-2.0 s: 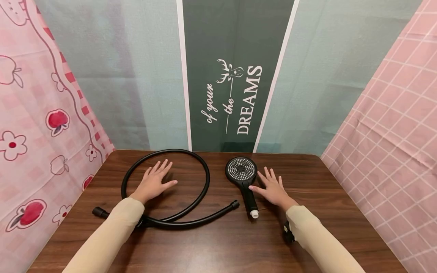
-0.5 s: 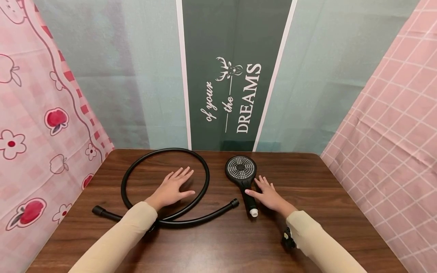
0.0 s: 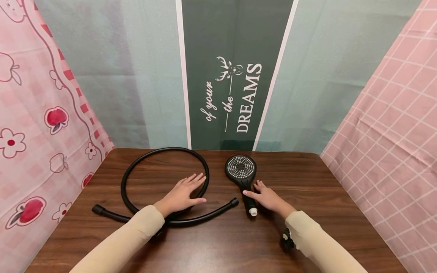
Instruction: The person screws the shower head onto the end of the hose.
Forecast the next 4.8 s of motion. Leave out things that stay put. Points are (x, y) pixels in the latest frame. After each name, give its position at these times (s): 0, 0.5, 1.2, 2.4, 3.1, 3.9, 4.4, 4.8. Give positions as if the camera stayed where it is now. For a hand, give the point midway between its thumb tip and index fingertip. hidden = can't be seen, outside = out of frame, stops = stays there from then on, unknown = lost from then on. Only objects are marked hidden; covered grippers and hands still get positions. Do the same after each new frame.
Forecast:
left hand: (209, 191) (215, 197) (224, 210) (231, 212) (231, 208) (234, 205) (238, 205) (240, 197)
right hand: (255, 189) (253, 190) (251, 194) (249, 200) (248, 197) stops

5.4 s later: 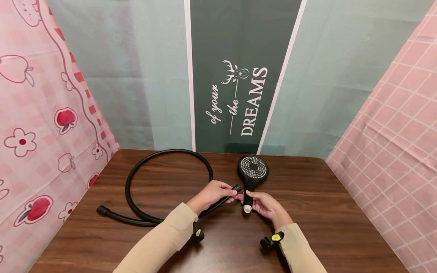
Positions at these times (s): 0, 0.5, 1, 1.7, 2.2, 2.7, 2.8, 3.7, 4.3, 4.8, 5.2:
black handheld shower head: (251, 179) (265, 163) (278, 150) (290, 147) (286, 145) (284, 146) (280, 144) stops
left hand: (241, 195) (241, 191) (242, 189) (241, 184) stops
right hand: (248, 194) (256, 180) (263, 168) (268, 160) (263, 159) (261, 158) (261, 158) (258, 158) stops

